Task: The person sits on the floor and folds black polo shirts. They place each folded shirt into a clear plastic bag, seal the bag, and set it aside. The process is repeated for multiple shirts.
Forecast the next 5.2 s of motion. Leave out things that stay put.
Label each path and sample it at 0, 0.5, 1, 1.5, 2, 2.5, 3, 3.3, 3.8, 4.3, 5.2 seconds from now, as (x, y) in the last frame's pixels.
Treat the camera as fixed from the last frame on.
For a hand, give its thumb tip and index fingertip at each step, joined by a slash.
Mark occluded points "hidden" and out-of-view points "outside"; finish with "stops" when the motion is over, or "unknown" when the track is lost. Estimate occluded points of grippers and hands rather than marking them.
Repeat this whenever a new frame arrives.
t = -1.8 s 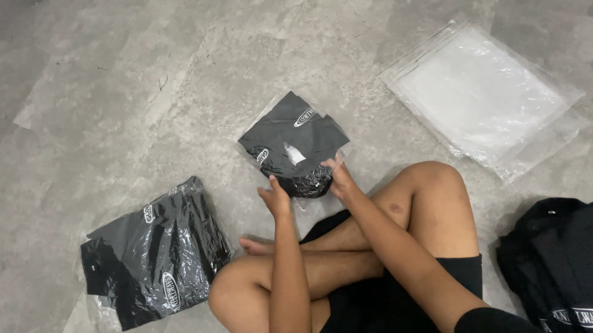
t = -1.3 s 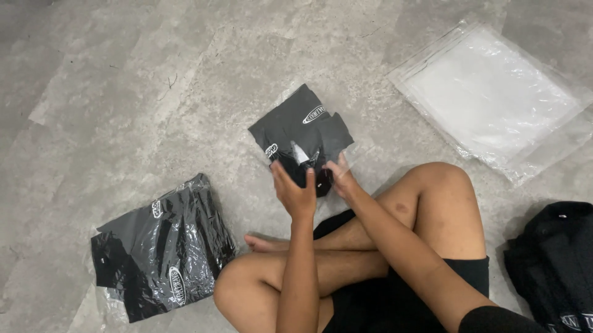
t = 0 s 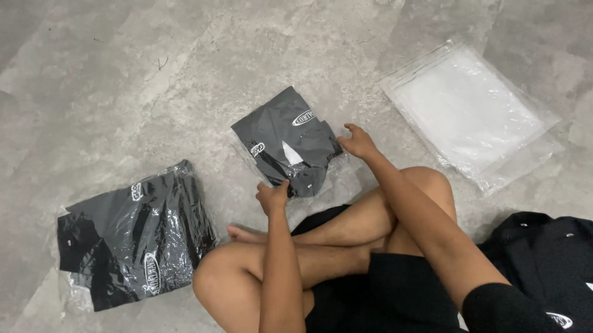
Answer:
folded black polo shirt in a clear plastic bag: (287, 141) (291, 142) (330, 88) (302, 137) (308, 137) (308, 134) stops
left hand: (285, 181)/(261, 184) (291, 179)/(273, 177) (277, 169)/(274, 169) (310, 182)/(313, 170) (319, 184)/(320, 184) (318, 191)/(320, 185) (323, 199)/(323, 182) (325, 193)/(323, 181) (321, 185)/(320, 184) (319, 183)/(318, 186) (313, 184)/(310, 185)
right hand: (337, 138)/(345, 124) (328, 151)/(329, 143) (337, 115)/(336, 97) (328, 173)/(324, 162) (338, 184)/(332, 176) (336, 188)/(334, 188) (335, 190)/(336, 191) (334, 191)/(334, 190) (331, 187)/(330, 181) (335, 182)/(334, 180) (333, 178)/(336, 176)

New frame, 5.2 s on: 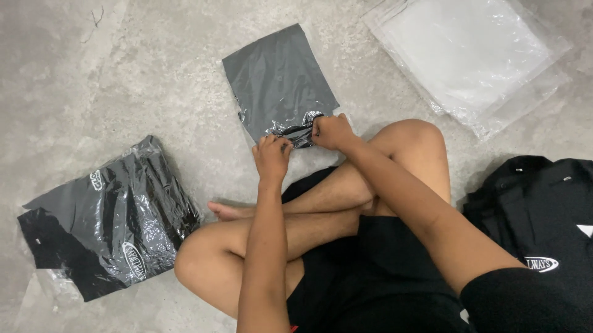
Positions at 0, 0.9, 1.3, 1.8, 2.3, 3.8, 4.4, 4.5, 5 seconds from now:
folded black polo shirt in a clear plastic bag: (280, 87) (281, 84) (279, 81) (277, 84) (275, 82) (290, 124) (278, 137) (279, 137) (276, 123)
left hand: (291, 146)/(288, 148) (268, 152)/(265, 148) (303, 152)/(305, 136) (297, 150)/(301, 137) (301, 143)/(302, 134) (231, 137)/(238, 137) (235, 142)/(228, 155) (236, 144)/(229, 154) (237, 151)/(244, 158)
right hand: (313, 138)/(316, 135) (312, 138)/(317, 136) (311, 133)/(315, 129) (326, 132)/(327, 130) (321, 126)/(329, 123) (317, 126)/(303, 122) (323, 95)/(328, 103) (318, 104)/(331, 106) (336, 91)/(352, 78)

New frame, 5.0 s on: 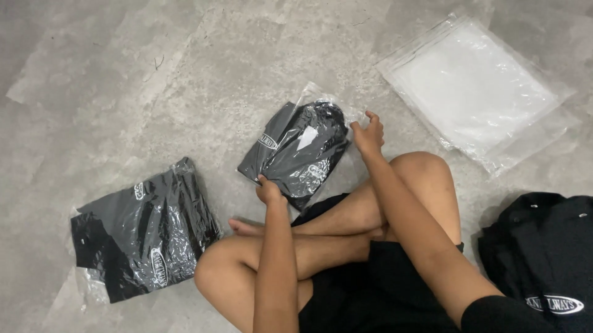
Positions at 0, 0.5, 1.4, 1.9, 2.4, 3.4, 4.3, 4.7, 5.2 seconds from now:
folded black polo shirt in a clear plastic bag: (298, 151) (309, 145) (318, 171) (318, 170) (319, 179) (289, 125) (167, 221) stops
left hand: (263, 175)/(268, 182) (290, 154)/(266, 151) (290, 112)/(280, 125) (276, 119)/(279, 126) (272, 128)/(274, 133) (223, 134)/(215, 131) (95, 268)/(105, 277) (84, 266)/(92, 269) (90, 311)/(80, 315)
right hand: (353, 124)/(368, 114) (334, 141)/(344, 139) (322, 106)/(329, 103) (319, 99)/(321, 108) (321, 110)/(324, 114) (271, 119)/(263, 94) (119, 232)/(100, 211) (137, 220)/(118, 203) (234, 163)/(222, 136)

